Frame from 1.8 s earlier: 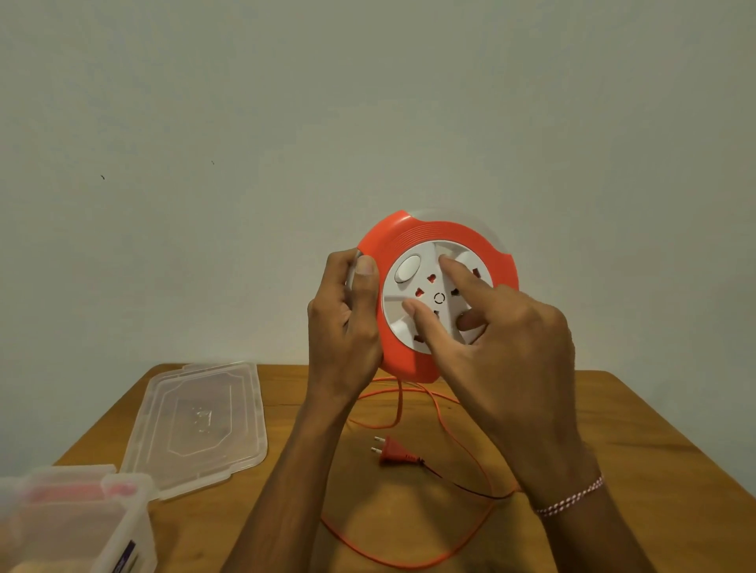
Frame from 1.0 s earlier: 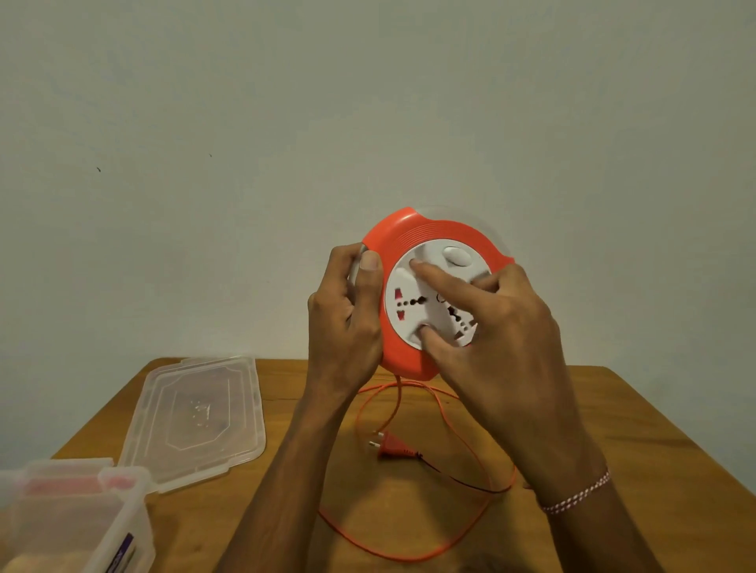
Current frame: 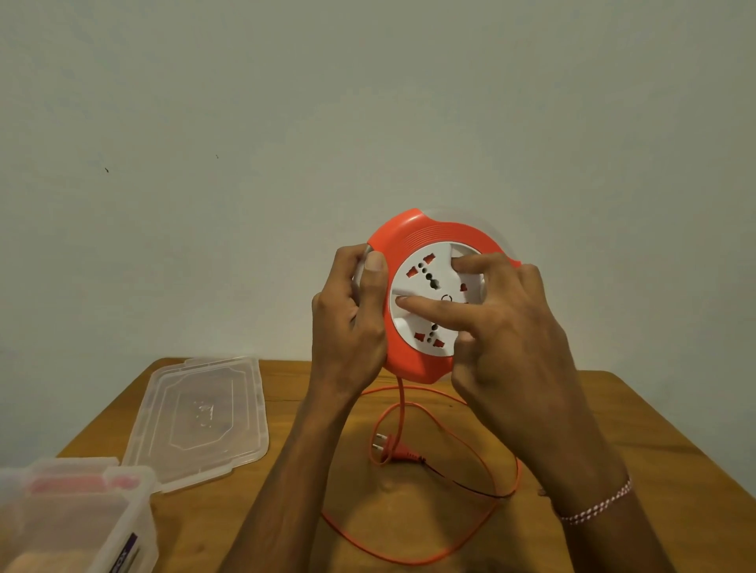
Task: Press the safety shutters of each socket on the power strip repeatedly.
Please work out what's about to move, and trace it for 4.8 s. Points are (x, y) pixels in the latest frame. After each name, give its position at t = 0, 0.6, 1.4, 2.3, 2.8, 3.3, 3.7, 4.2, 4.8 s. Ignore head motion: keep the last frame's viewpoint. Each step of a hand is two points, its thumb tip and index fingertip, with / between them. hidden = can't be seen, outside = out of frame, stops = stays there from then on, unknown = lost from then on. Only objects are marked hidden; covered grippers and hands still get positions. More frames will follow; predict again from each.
right hand: (439, 359)/(414, 293) (411, 311)/(453, 250) (435, 378)/(412, 307) (437, 306)/(456, 273) (439, 361)/(418, 296) (427, 306)/(463, 257) (436, 353)/(407, 287) (416, 298)/(469, 246) (435, 361)/(415, 288)

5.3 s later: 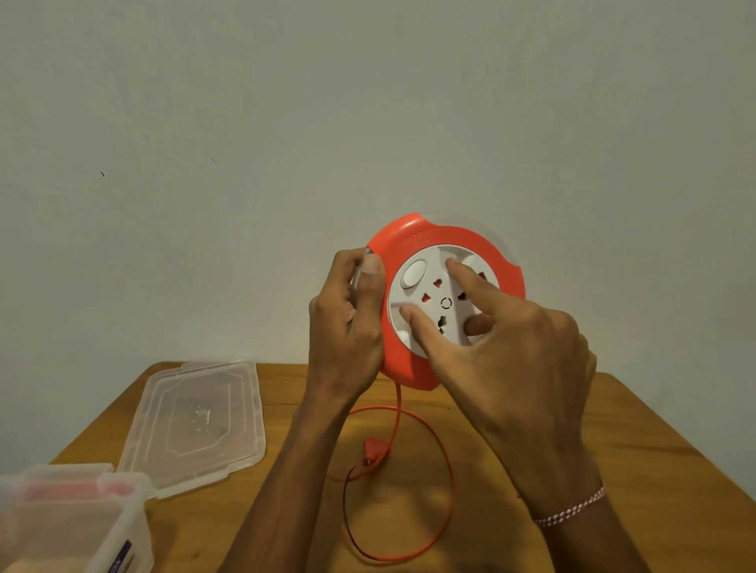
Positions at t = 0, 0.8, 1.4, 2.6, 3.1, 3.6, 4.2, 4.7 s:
right hand: (405, 310)/(459, 252) (428, 361)/(414, 289) (397, 316)/(448, 250) (407, 324)/(457, 259) (442, 351)/(429, 305) (427, 370)/(414, 288) (439, 313)/(448, 276) (438, 381)/(416, 317)

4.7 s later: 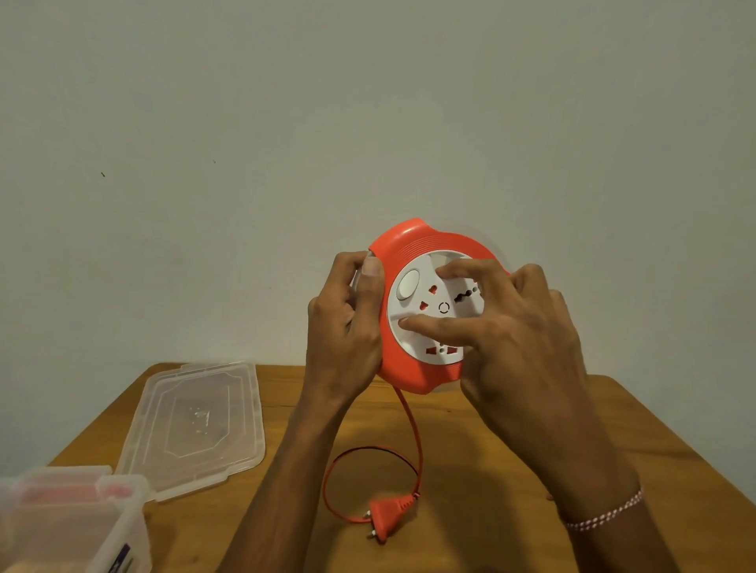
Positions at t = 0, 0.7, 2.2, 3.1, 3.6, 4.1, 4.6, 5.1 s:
left hand: (374, 263)/(383, 252) (375, 261)/(385, 253) (367, 260)/(381, 253) (377, 262)/(393, 258) (371, 262)/(388, 255) (378, 262)/(394, 257) (378, 262)/(399, 263) (358, 255)/(379, 260)
right hand: (439, 383)/(417, 319) (409, 319)/(455, 256) (430, 317)/(448, 278) (407, 315)/(458, 261) (432, 383)/(405, 317) (416, 350)/(438, 271) (408, 316)/(456, 263) (479, 274)/(534, 235)

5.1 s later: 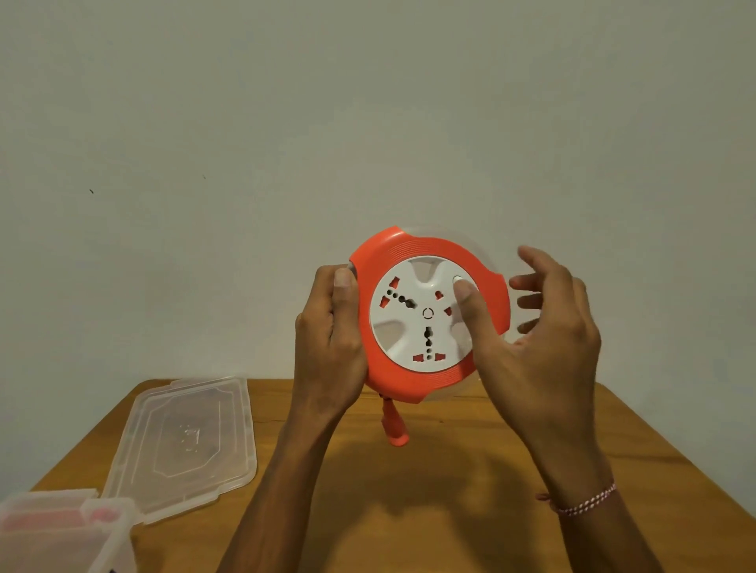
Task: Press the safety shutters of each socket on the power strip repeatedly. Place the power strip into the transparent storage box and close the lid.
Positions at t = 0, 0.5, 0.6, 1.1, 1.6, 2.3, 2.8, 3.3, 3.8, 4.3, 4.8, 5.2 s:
orange and white round power strip reel: (426, 313) (428, 313) (426, 318) (394, 340) (360, 377) (373, 418) (533, 379) (467, 373) (395, 462) (374, 456) stops
transparent storage box with red latches: (63, 539) (63, 539) (63, 539) (63, 539) (63, 539) outside outside outside (399, 545) (397, 519) (395, 511) (395, 511)
left hand: (346, 271)/(367, 275) (329, 276)/(359, 271) (325, 277)/(358, 272) (292, 303)/(325, 327) (200, 394)/(186, 421) outside outside outside/(343, 468) (388, 541)/(340, 435) (386, 517)/(331, 424) (245, 429)/(201, 400) (179, 450)/(147, 421)
right hand: (465, 288)/(517, 248) (440, 311)/(442, 285) (436, 314)/(439, 290) (398, 341)/(409, 317) (364, 379)/(376, 345) (383, 427)/(389, 381) (558, 381)/(532, 350) (484, 358)/(484, 341) (391, 450)/(413, 407) (365, 458)/(397, 447) (254, 404)/(289, 374) (196, 452)/(218, 444)

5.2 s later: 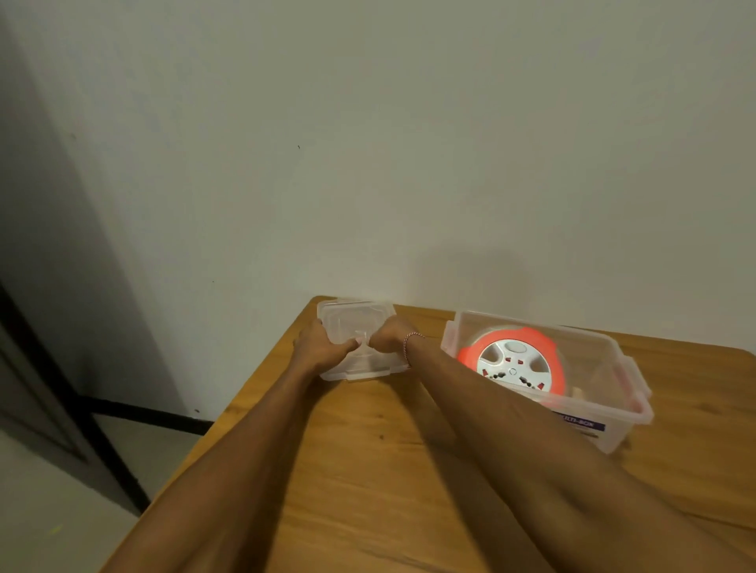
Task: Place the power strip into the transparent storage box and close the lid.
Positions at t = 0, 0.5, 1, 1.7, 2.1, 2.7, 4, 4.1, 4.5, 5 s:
orange and white round power strip reel: (514, 364) (514, 364) (514, 364) (514, 364) (514, 364) (514, 364) (514, 364) (514, 364) (523, 356) (463, 337)
transparent storage box with red latches: (546, 383) (546, 383) (546, 383) (546, 383) (546, 383) (546, 383) (549, 389) (548, 390) (550, 389) (487, 365)
transparent plastic lid: (359, 338) (345, 306) (393, 248) (552, 303) (551, 353) (541, 353) (542, 348) (541, 349) (545, 348) (483, 326)
left hand: (365, 339)/(338, 318) (330, 305)/(300, 301) (333, 197)/(370, 230) (473, 285)/(477, 289) (472, 331)/(464, 327) (471, 339)/(457, 324) (477, 347)/(460, 328) (476, 346)/(460, 328) (473, 343)/(456, 315) (434, 330)/(399, 306)
right hand: (374, 343)/(384, 342) (378, 298)/(392, 282) (446, 270)/(430, 245) (640, 297)/(653, 284) (638, 341)/(625, 344) (617, 343)/(609, 343) (622, 351)/(612, 354) (621, 350)/(617, 347) (626, 350)/(626, 346) (521, 341)/(554, 316)

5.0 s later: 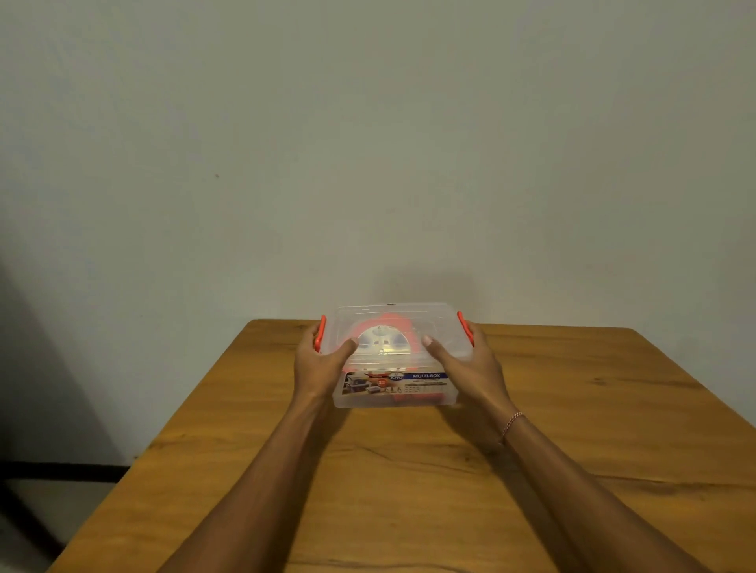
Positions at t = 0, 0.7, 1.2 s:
orange and white round power strip reel: (382, 343) (284, 319) (272, 311)
transparent storage box with red latches: (395, 365) (294, 336) (283, 327)
transparent plastic lid: (393, 331) (292, 307) (281, 300)
left hand: (355, 339)/(323, 320) (273, 341)/(232, 306) (258, 332)/(221, 299)
right hand: (426, 340)/(458, 315) (301, 325)/(355, 293) (286, 317)/(341, 287)

